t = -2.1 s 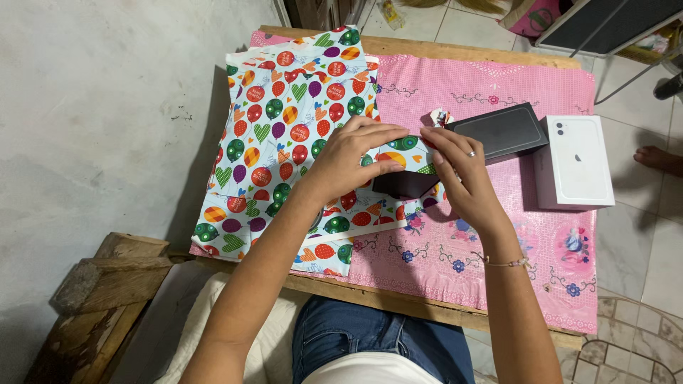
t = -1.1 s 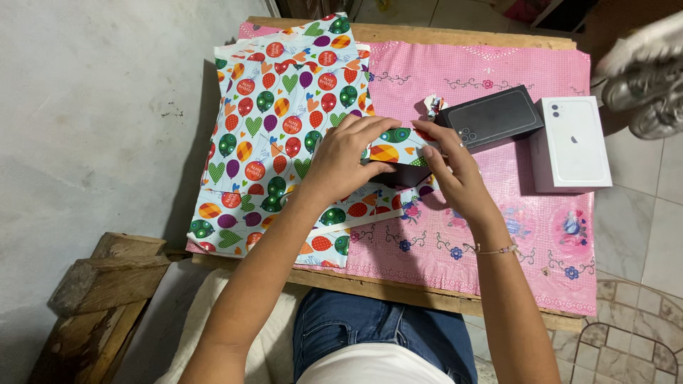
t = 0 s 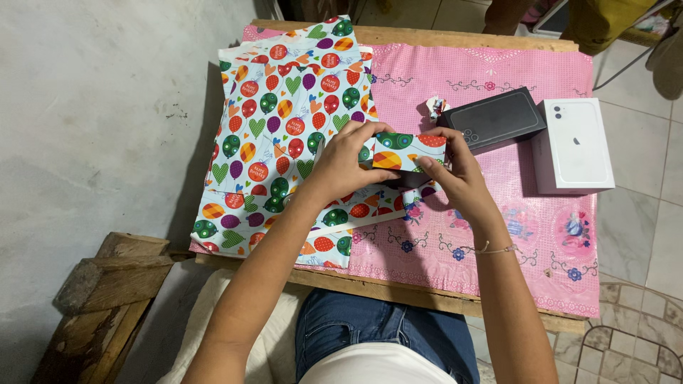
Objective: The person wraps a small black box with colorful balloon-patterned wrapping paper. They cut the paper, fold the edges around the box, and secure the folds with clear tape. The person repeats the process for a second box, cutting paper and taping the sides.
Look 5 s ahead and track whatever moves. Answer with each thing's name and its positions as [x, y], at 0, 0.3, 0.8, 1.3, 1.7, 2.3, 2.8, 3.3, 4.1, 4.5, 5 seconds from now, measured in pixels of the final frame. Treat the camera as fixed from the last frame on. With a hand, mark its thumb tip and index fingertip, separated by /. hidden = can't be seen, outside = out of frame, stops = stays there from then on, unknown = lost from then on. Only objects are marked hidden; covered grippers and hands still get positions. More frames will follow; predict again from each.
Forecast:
small black box in balloon wrapping paper: [408, 157] [408, 158] [409, 162] [419, 167] [417, 165] [415, 166] [417, 167] [413, 167] [413, 169] stops
left hand: [396, 180]/[390, 132] [405, 165]/[405, 122] [409, 185]/[392, 142] [427, 213]/[396, 164] [419, 211]/[399, 148] [395, 159]/[395, 163] [397, 161]/[395, 165] [393, 164]/[392, 169] [393, 181]/[396, 180] stops
right hand: [422, 160]/[427, 137] [421, 159]/[426, 137] [434, 146]/[439, 120] [408, 159]/[436, 116] [419, 158]/[441, 110] [418, 162]/[450, 114] [426, 159]/[458, 118] [432, 157]/[448, 125] [433, 154]/[434, 129] stops

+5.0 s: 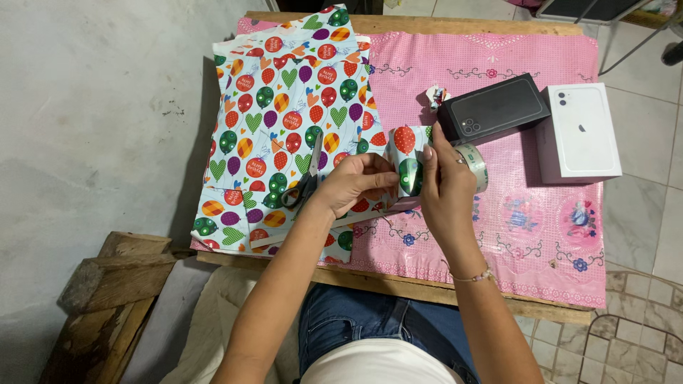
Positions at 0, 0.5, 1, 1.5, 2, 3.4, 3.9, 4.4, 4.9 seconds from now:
small black box in balloon wrapping paper: [409, 166] [429, 159] [439, 160] [416, 171] [408, 175] stops
roll of clear tape: [472, 169] [470, 170] [470, 171] [469, 171] [465, 174] [474, 176] [492, 193] [485, 179] [465, 193]
left hand: [393, 176]/[393, 171] [405, 192]/[397, 157] [442, 209]/[446, 133] [426, 227]/[409, 152] [406, 128]/[402, 103] [468, 139]/[464, 138] [464, 151]/[457, 150] [413, 171]/[406, 172] [467, 168]/[463, 160]
right hand: [427, 147]/[436, 124] [418, 167]/[443, 144] [424, 167]/[449, 163] [457, 184]/[484, 159] [460, 189]/[472, 179] [453, 206]/[467, 196] [482, 212]/[498, 213] [464, 178]/[482, 196] [469, 195]/[470, 200]

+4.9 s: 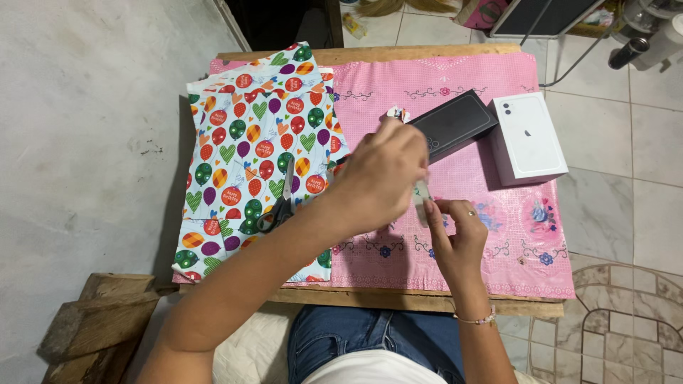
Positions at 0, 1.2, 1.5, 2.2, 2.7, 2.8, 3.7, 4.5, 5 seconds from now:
roll of clear tape: [422, 201] [423, 198] [425, 199] [439, 201] [434, 206] [433, 208] [387, 217] stops
dark-handled scissors: [283, 201] [288, 201] [285, 205] [334, 206] [383, 216] [388, 215] [319, 148] [253, 194] [253, 194]
cut piece of clear tape: hidden hidden hidden hidden hidden hidden [488, 167] [398, 179] [380, 186]
left hand: [418, 178]/[414, 171] [290, 228]/[270, 219] [285, 229]/[270, 224] [315, 233]/[289, 208] [362, 244]/[330, 218] [367, 242]/[335, 221] [307, 181]/[284, 181] [347, 188]/[352, 184] [369, 197]/[373, 186]
right hand: [429, 203]/[432, 207] [449, 185]/[455, 179] [453, 183]/[456, 178] [469, 184]/[470, 176] [464, 186]/[464, 177] [460, 188]/[461, 178] [499, 165]/[500, 159] [411, 194]/[411, 178] [391, 205]/[392, 184]

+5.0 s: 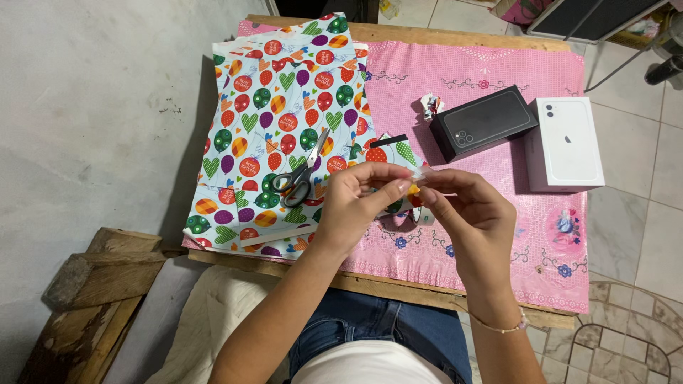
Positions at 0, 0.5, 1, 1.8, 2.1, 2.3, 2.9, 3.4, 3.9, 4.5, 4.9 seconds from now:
cut piece of clear tape: [417, 175] [389, 182] [351, 176] [363, 180] [363, 181] [365, 178] [372, 174] [374, 174] [374, 175] hidden hidden
left hand: [403, 184]/[408, 173] [379, 178]/[382, 177] [340, 171]/[345, 169] [353, 181]/[356, 177] [356, 184]/[358, 183] [356, 180]/[358, 180] [372, 164]/[365, 173] [375, 166]/[365, 175] [375, 167]/[366, 176] [381, 170]/[366, 183] [378, 164]/[361, 187]
right hand: [428, 196]/[431, 174] [423, 189]/[440, 154] [362, 215]/[373, 179] [373, 207]/[379, 173] [372, 206]/[377, 171] [370, 208]/[376, 171] [371, 209]/[371, 185] stops

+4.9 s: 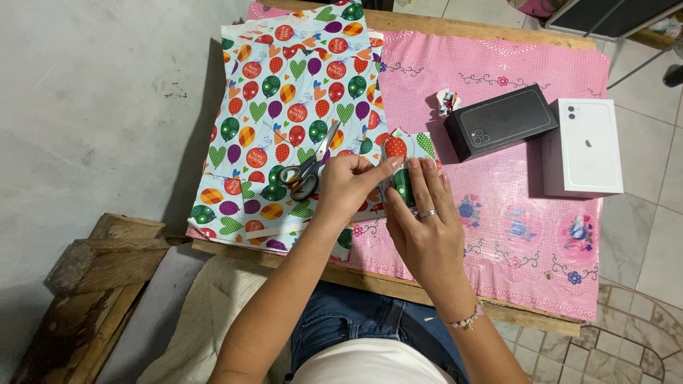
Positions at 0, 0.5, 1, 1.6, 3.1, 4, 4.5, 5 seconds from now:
small black box in balloon wrapping paper: [408, 170] [405, 169] [400, 167] [402, 169] [406, 167] [408, 174] [415, 177] [420, 182]
left hand: [392, 164]/[373, 187] [375, 172]/[377, 178] [385, 176]/[388, 176] [385, 173]/[382, 177] [385, 172]/[395, 120] [399, 151]/[408, 138] [401, 150]/[406, 139] [410, 154]/[406, 145]
right hand: [389, 207]/[389, 188] [389, 206]/[389, 188] [387, 207]/[389, 187] [390, 208]/[390, 191] [392, 210]/[388, 183] [389, 209]/[390, 199] [463, 218]/[468, 189] [444, 225]/[442, 208]

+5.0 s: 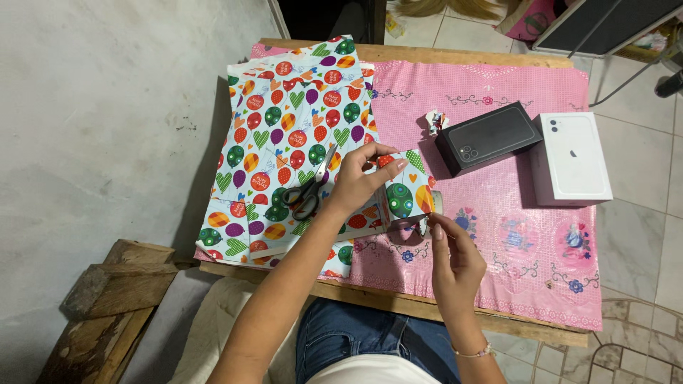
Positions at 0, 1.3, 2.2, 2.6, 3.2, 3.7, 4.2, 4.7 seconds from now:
small black box in balloon wrapping paper: [406, 188] [426, 170] stops
roll of clear tape: [434, 206] [461, 221] [458, 217] [454, 209] [449, 221] [445, 219] [442, 215] [438, 210]
left hand: [401, 165]/[397, 158] [457, 214]/[464, 191] [455, 200]/[452, 198] [448, 208]/[448, 198] [445, 209]/[447, 204] [429, 209]/[436, 199] [440, 198]/[451, 172] [323, 149]/[310, 169]
right hand: [436, 230]/[434, 215] [454, 247]/[455, 232] [448, 237]/[452, 230] [447, 223]/[449, 217] [440, 218]/[438, 210] [457, 205]/[465, 191] [458, 205]/[459, 201] [455, 201]/[460, 201]

